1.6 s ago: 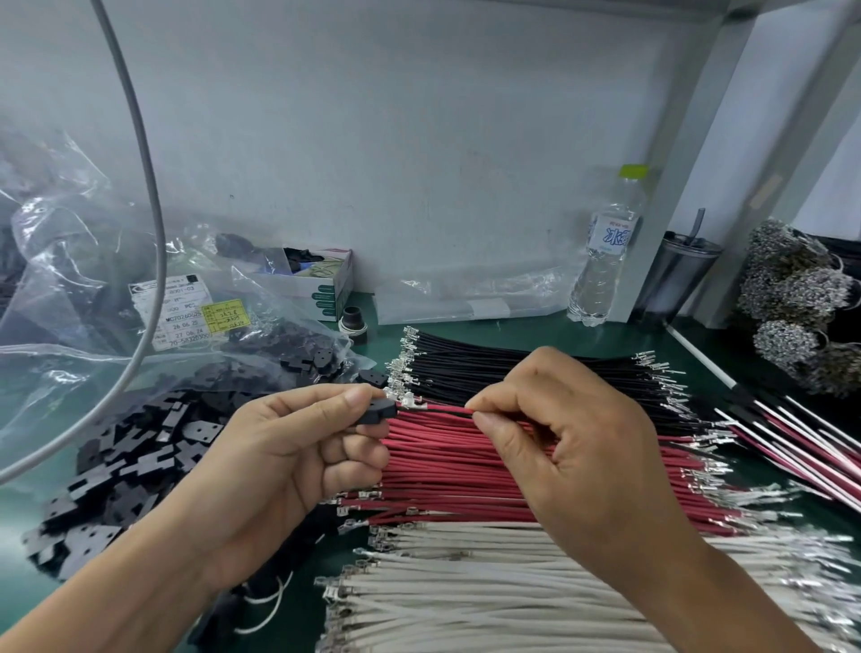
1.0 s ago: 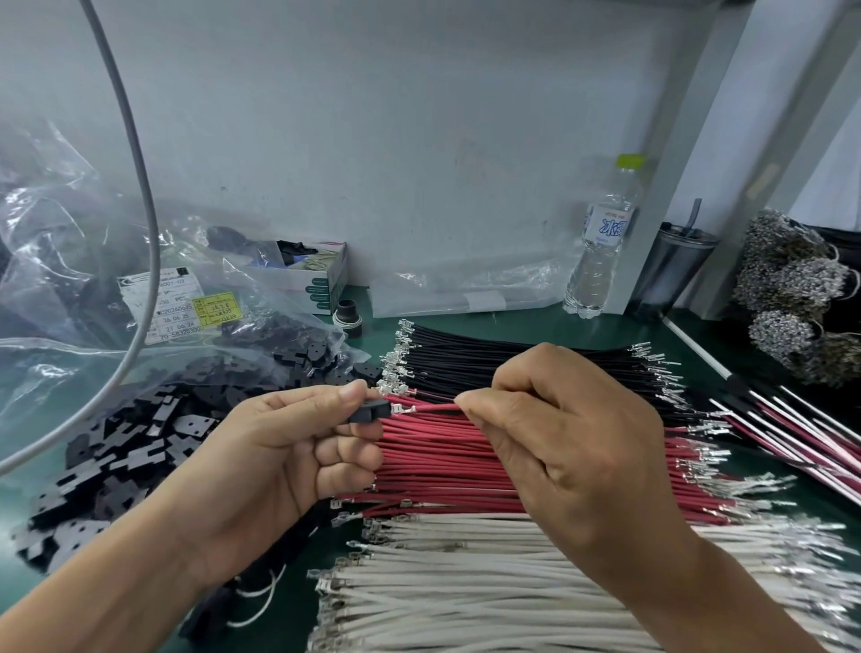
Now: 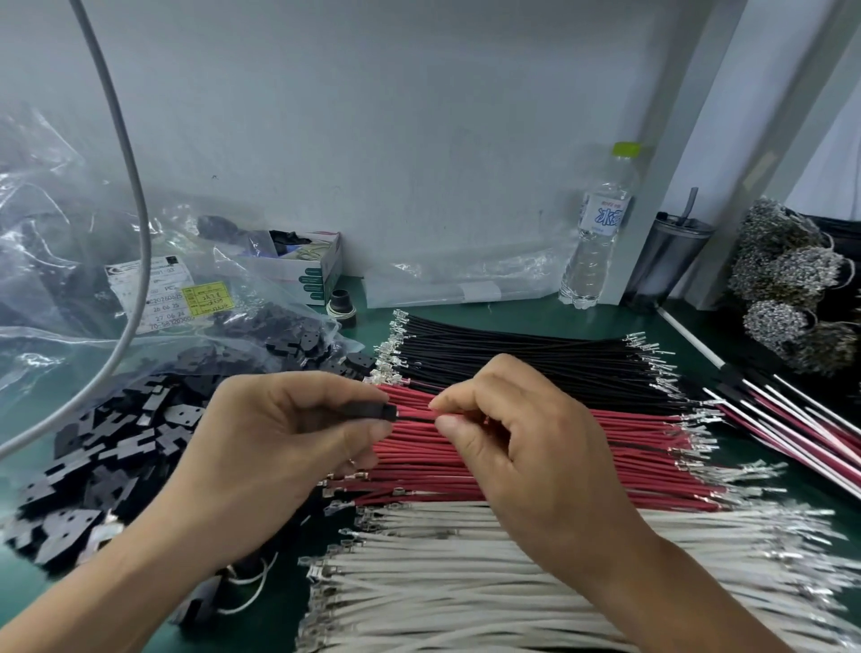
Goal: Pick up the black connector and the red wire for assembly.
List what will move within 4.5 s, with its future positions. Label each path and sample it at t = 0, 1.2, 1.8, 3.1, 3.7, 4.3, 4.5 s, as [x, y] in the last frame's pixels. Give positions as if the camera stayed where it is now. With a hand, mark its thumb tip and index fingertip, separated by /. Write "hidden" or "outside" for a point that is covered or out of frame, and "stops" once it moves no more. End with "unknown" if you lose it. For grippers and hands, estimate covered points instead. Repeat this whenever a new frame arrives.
black connector housing: [370, 411] [380, 418] [373, 412] [377, 423] [378, 425] [437, 196] [603, 282]
red wire: [425, 415] [500, 429] [439, 419] [426, 431] [422, 432] [532, 241] [674, 300]
white wire: hidden hidden [447, 391] [539, 434] [526, 438] [578, 257] [710, 308]
left hand: [386, 434]/[389, 389] [397, 436]/[396, 408] [385, 430]/[390, 404] [394, 442]/[397, 422] [396, 444]/[398, 429] [299, 385]/[319, 375] [293, 436]/[326, 427]
right hand: [441, 410]/[431, 414] [395, 557]/[387, 542] [460, 409]/[441, 392] [445, 413]/[454, 430] [443, 408]/[445, 423] [610, 265]/[593, 251] [724, 318]/[707, 310]

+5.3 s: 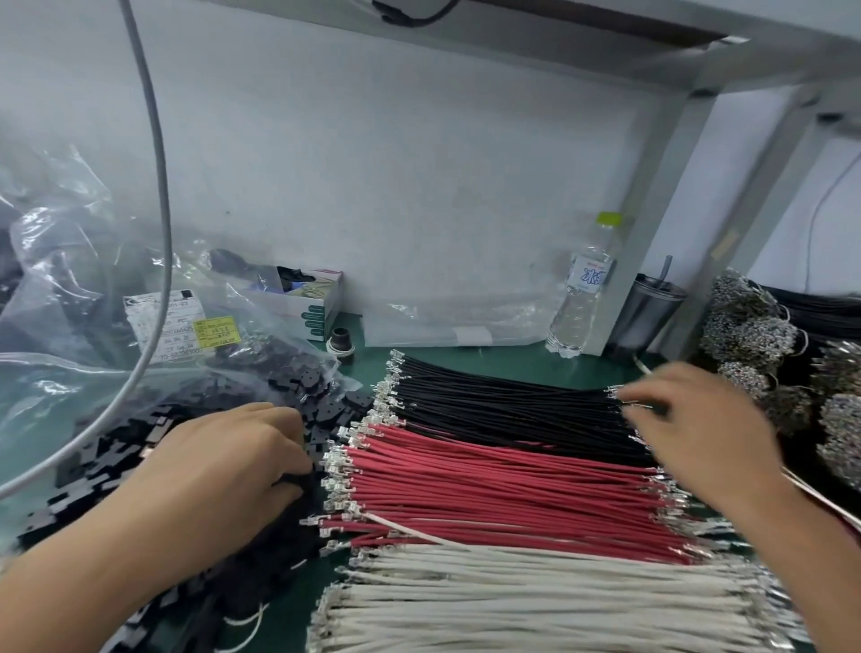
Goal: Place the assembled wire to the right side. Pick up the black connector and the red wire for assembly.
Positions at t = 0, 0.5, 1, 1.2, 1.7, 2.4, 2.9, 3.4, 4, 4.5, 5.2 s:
black connector housing: hidden hidden hidden hidden [311, 415] [361, 449] [378, 459] [381, 477] [378, 480] [340, 414] [354, 420]
black wire: hidden hidden [478, 374] [459, 410] [487, 423] [451, 439] [441, 454] [422, 475] [417, 476] [433, 413] hidden
left hand: [295, 511]/[304, 489] [312, 504]/[328, 467] [315, 461]/[338, 439] [303, 463]/[315, 448] [326, 423]/[354, 403] [386, 474]/[387, 452] [399, 487]/[400, 448] [403, 500]/[415, 476] [404, 502]/[411, 481] [360, 428]/[356, 400] [356, 423]/[359, 401]
right hand: [623, 414]/[610, 404] [461, 390]/[454, 389] [494, 378]/[491, 378] [493, 417]/[471, 408] [495, 435]/[498, 439] [473, 438]/[458, 427] [460, 451]/[448, 442] [433, 476]/[424, 467] [424, 466]/[425, 471] [428, 472]/[415, 454] [482, 405]/[464, 377]

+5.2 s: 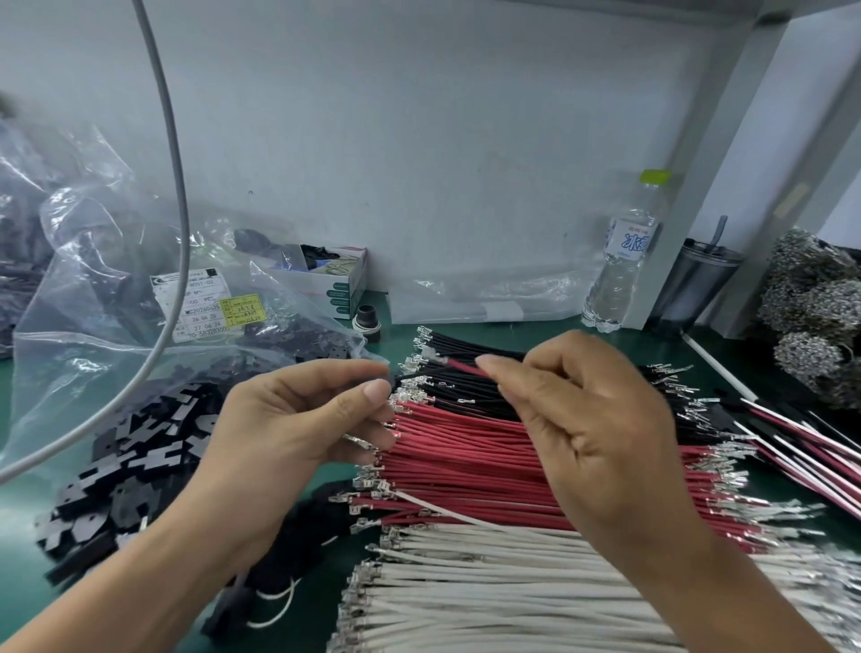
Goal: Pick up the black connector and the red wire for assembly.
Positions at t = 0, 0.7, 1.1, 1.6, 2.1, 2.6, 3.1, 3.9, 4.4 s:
black connector housing: [379, 395] [395, 401] [396, 410] [395, 424] [391, 431] [406, 433] [407, 437] [380, 412] [392, 422]
red wire: [474, 370] [470, 410] [470, 411] [592, 444] [597, 450] [595, 470] [448, 443] [474, 425] hidden
white wire: [504, 528] [504, 528] [504, 528] [504, 528] [504, 528] [504, 528] [504, 528] [467, 481] [567, 451]
left hand: [381, 398]/[384, 375] [384, 401]/[405, 393] [393, 405]/[414, 404] [405, 419]/[412, 429] [406, 423]/[405, 438] [410, 424]/[422, 419] [420, 470]/[423, 428] [394, 431]/[394, 398] [406, 450]/[407, 414]
right hand: [516, 378]/[496, 349] [496, 416]/[482, 401] [495, 420]/[480, 405] [487, 440]/[469, 432] [489, 436]/[470, 429] [469, 432]/[459, 424] [460, 432]/[461, 441] [453, 468]/[450, 479] [488, 428]/[485, 440]

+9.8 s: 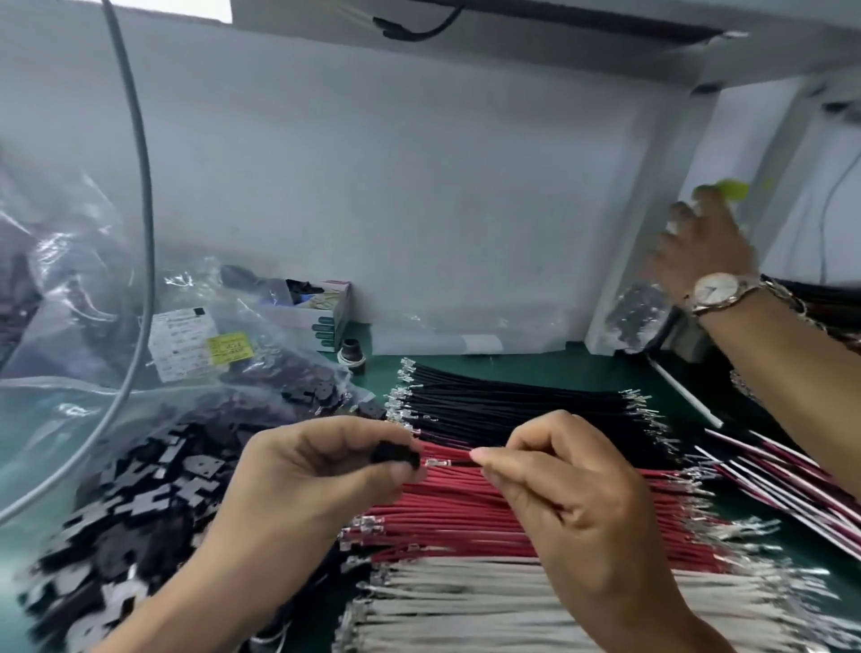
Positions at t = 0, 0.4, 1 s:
black wire: [592, 478] [624, 486] [612, 490]
right hand: [485, 456]/[479, 445] [480, 453]/[479, 448] [459, 462]/[454, 454]

